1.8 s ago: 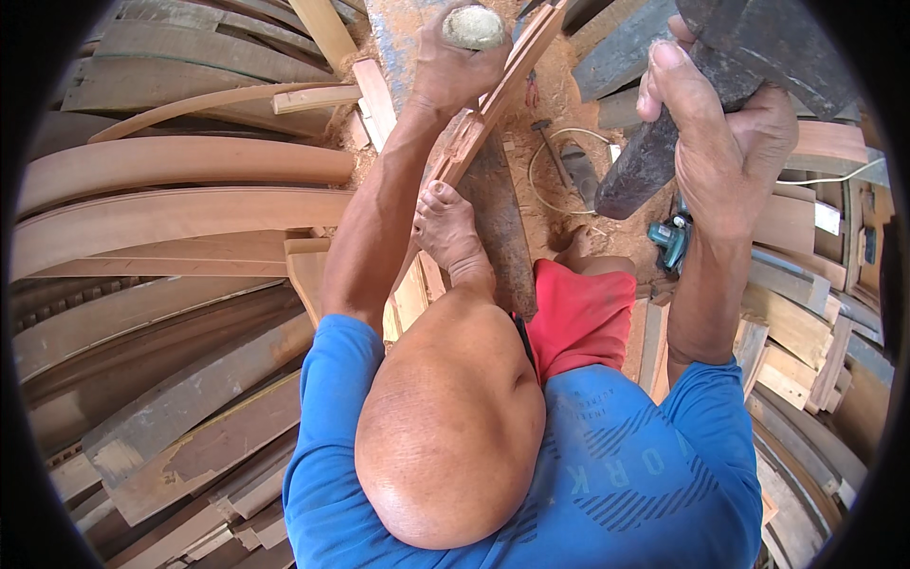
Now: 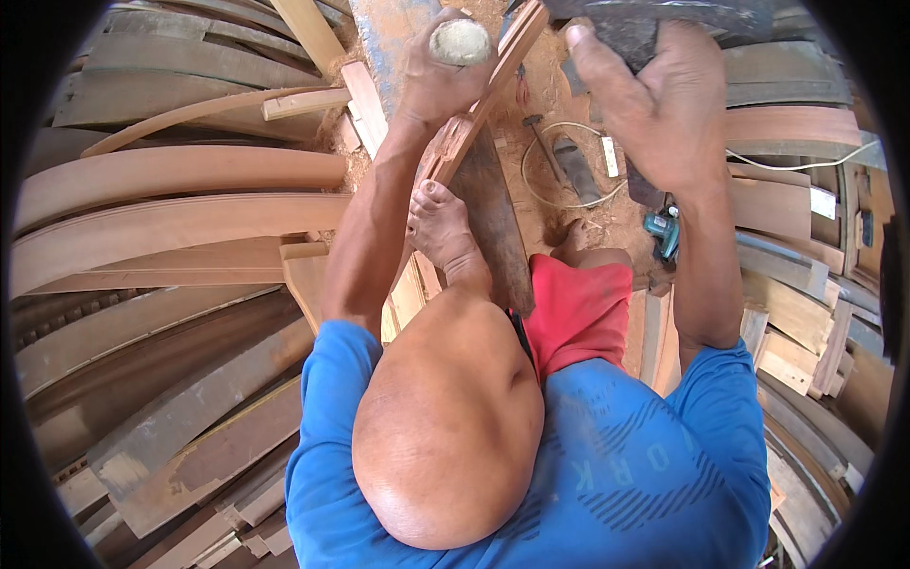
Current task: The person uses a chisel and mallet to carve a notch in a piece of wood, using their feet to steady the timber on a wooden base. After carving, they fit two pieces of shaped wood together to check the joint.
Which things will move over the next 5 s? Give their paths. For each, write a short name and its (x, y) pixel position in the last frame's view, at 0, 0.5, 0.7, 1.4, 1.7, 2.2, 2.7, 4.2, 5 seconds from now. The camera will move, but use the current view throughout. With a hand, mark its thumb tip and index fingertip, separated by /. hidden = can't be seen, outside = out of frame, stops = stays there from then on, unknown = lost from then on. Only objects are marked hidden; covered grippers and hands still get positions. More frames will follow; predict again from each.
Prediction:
dark mallet: (657, 40) (606, 28) (532, 25) (527, 42) (531, 25) (575, 220) (510, 115) (408, 45) (408, 45)
chisel with worn pale butt: (459, 46) (471, 58) (465, 56) (463, 77) (473, 54) (440, 108) (366, 91) (439, 42) (574, 84)
long notched wooden rail: (469, 121) (469, 121) (469, 121) (469, 121) (469, 121) (469, 121) (469, 121) (442, 151) (464, 128)
left hand: (498, 44)/(481, 37) (499, 59)/(485, 45) (509, 54)/(493, 42) (505, 65)/(488, 49) (509, 53)/(496, 31) (456, 121)/(445, 101) (386, 88)/(372, 85) (485, 41)/(472, 39) (485, 123)/(432, 65)
right hand: (587, 35)/(572, 12) (542, 51)/(571, 49) (540, 50)/(570, 48) (533, 71)/(566, 67) (552, 64)/(575, 57) (543, 193)/(549, 195) (456, 81)/(462, 85) (440, 126)/(448, 117) (525, 126)/(524, 124)

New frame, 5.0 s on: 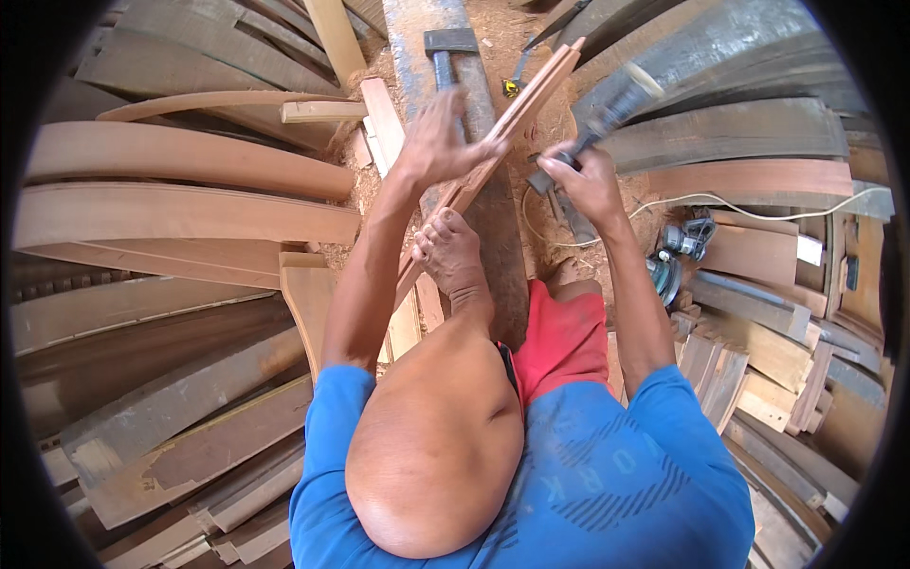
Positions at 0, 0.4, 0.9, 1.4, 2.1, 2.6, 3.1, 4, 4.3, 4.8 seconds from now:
chisel with worn pale butt: (594, 131) (637, 210) (655, 191) (647, 182) (689, 183) (664, 200) (661, 164) (659, 205) (668, 187) (688, 173)
long notched wooden rail: (486, 159) (467, 165) (480, 188) (471, 192) (484, 189) (480, 192) (478, 179) (450, 150) (444, 163) (453, 161)
left hand: (511, 158)/(464, 93) (460, 183)/(463, 158) (404, 192)/(400, 166) (386, 225)/(389, 232) (385, 215)/(404, 224) (401, 233)/(383, 212) (394, 205)/(390, 165) (418, 240)/(387, 217) (419, 240)/(385, 230) (420, 278)/(394, 261)
right hand: (544, 165)/(543, 162) (596, 225)/(593, 222) (617, 197)/(615, 191) (626, 184)/(621, 180) (667, 205)/(662, 201) (646, 211)/(642, 215) (642, 172)/(639, 177) (658, 217)/(653, 225) (673, 210)/(669, 219) (693, 198)/(686, 204)

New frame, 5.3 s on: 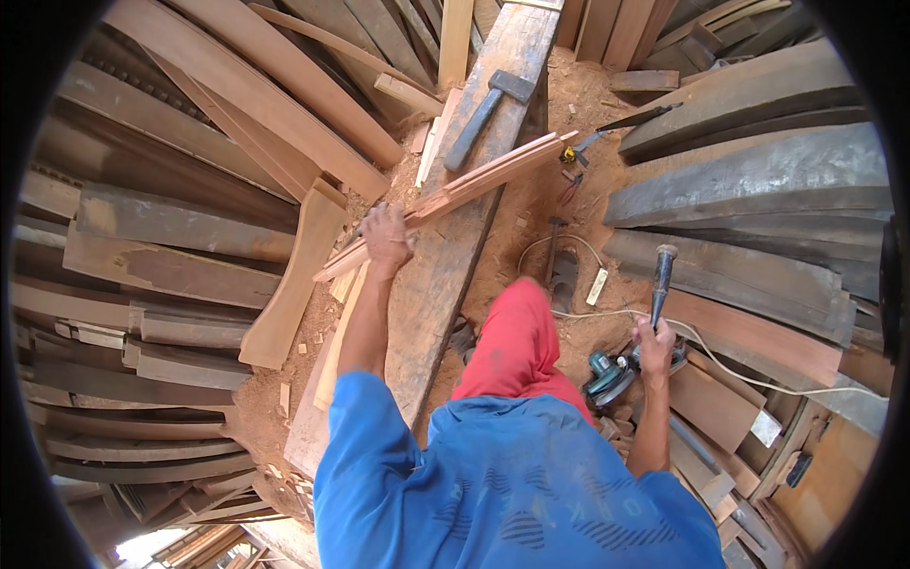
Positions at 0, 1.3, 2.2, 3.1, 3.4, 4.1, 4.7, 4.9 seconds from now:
chisel with worn pale butt: (660, 296) (513, 266) (425, 191) (403, 201) stops
long notched wooden rail: (444, 201) (414, 262) (394, 328) (385, 341) (392, 352) (383, 339) (360, 346) (360, 346)
shorter wooden board with tenons: (442, 131) (442, 131) (442, 131) (444, 143) (459, 141) (412, 120) (418, 246) (423, 266)
left hand: (411, 233)/(400, 204) (447, 255)/(397, 265) (441, 362)/(395, 362) (427, 361)/(391, 376) (431, 367)/(396, 384) (434, 362)/(395, 377) (371, 242)/(389, 233) (408, 262)/(407, 254)
right hand: (643, 319)/(639, 324) (514, 299)/(527, 299) (425, 213)/(443, 211) (434, 156)/(450, 155) (442, 171)/(466, 169) (401, 105)/(403, 121) (516, 257)/(503, 209) (470, 257)/(472, 237)

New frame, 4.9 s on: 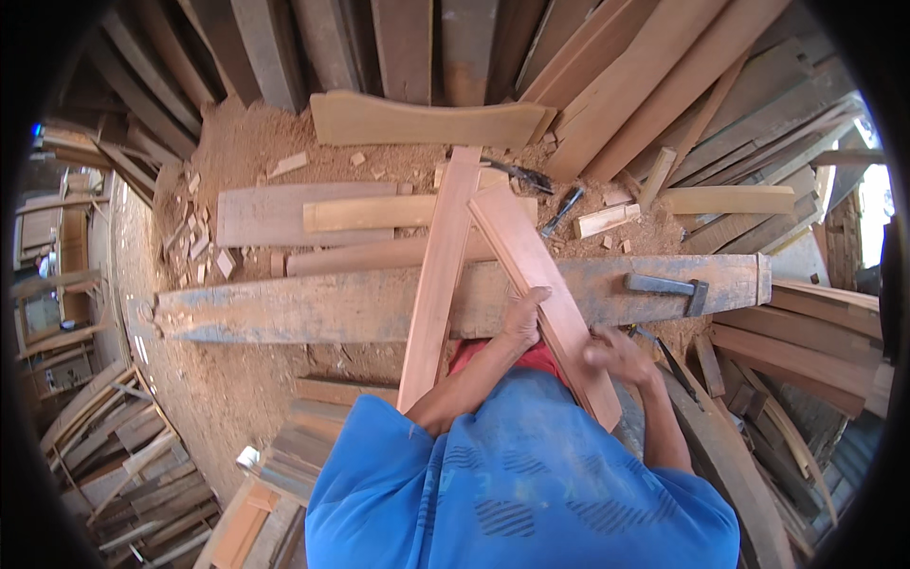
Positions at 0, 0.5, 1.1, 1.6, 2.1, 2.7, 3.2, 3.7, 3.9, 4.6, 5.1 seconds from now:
long notched wooden rail: (439, 277) (443, 269) (442, 273) (437, 286) (436, 287) (429, 303) (399, 316) (371, 304) (341, 276) (277, 279) (386, 305)
shorter wooden board with tenons: (547, 302) (558, 325) (547, 317) (547, 316) (548, 315) (545, 318) (534, 323) (530, 311) (537, 272) (574, 261) (552, 290)
left hand: (547, 287)/(548, 275) (437, 307)/(406, 292) (449, 315)/(409, 289) (445, 323)/(410, 301) (449, 322)/(410, 302) (437, 312)/(414, 300) (402, 343)/(408, 323) (386, 347)/(389, 321) (360, 326)/(364, 289) (297, 281)/(288, 258) (365, 291)/(363, 296)
right hand: (585, 362)/(587, 336) (574, 340)/(583, 328) (554, 338)/(557, 290) (556, 337)/(546, 291) (557, 335)/(543, 290) (555, 337)/(541, 290) (554, 343)/(529, 298) (552, 334)/(517, 286) (572, 299)/(524, 246) (607, 315)/(573, 238) (573, 322)/(540, 266)

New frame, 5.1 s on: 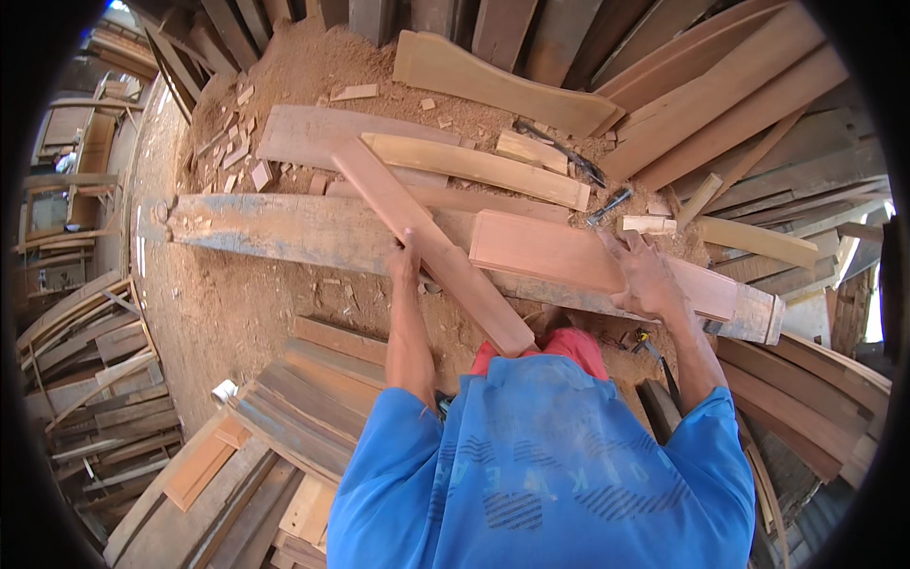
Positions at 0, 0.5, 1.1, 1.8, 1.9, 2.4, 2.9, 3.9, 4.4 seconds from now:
long notched wooden rail: (431, 246) (431, 243) (431, 243) (434, 247) (433, 247) (441, 242) (454, 238) (472, 251) (477, 259)
shorter wooden board with tenons: (604, 265) (593, 263) (599, 233) (611, 122) (593, 119) (516, 102) (472, 106) (551, 109) (598, 138)
left hand: (411, 228)/(406, 234) (481, 272)/(479, 259) (479, 274)/(463, 255) (467, 270)/(417, 259) (466, 267)/(421, 257) (483, 273)/(449, 258) (521, 267)/(480, 263) (474, 253)/(475, 229) (478, 267)/(480, 239)
right hand: (622, 296)/(606, 234) (612, 287)/(577, 232) (655, 200)/(651, 188) (599, 131)/(616, 102) (582, 121)/(601, 94) (479, 137)/(501, 97) (422, 158)/(443, 127) (492, 184)/(512, 158) (511, 222)/(528, 195)

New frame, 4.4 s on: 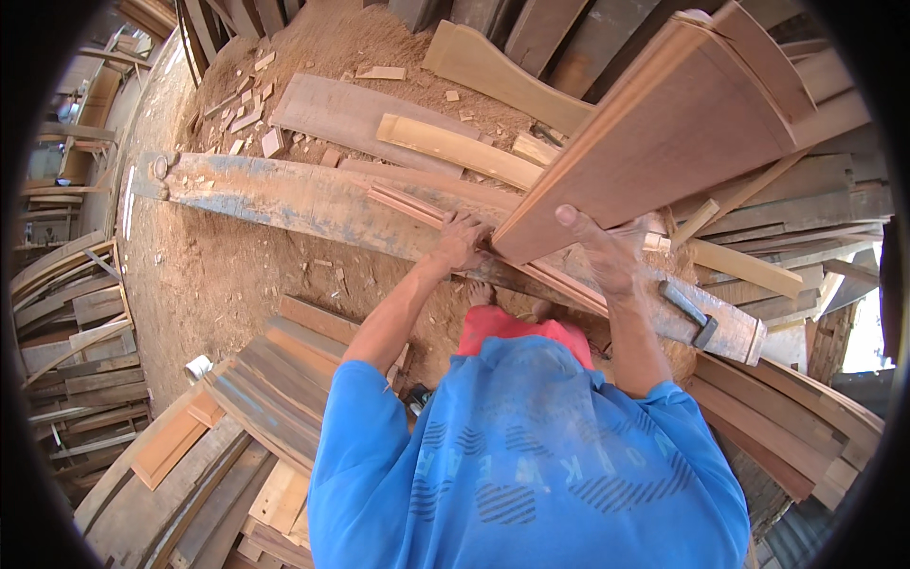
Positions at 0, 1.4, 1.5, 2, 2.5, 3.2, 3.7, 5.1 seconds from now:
long notched wooden rail: (491, 249) (493, 246) (491, 248) (500, 258) (554, 277) (514, 251) (502, 231) (564, 235)
shorter wooden board with tenons: (647, 145) (625, 182) (621, 176) (592, 197) (487, 286) (514, 300) (512, 287) (604, 108)
left hand: (487, 257)/(492, 230) (488, 251)/(492, 228) (488, 251)/(493, 228) (492, 261)/(504, 223) (500, 248)/(510, 176) (443, 320)/(475, 244) (483, 264)/(518, 239) (486, 145)/(478, 121)
right hand: (561, 209)/(576, 187) (530, 266)/(536, 240) (526, 272)/(532, 241) (510, 270)/(516, 245) (500, 273)/(509, 241) (534, 300)/(527, 267) (521, 292)/(510, 255) (574, 202)/(578, 164)

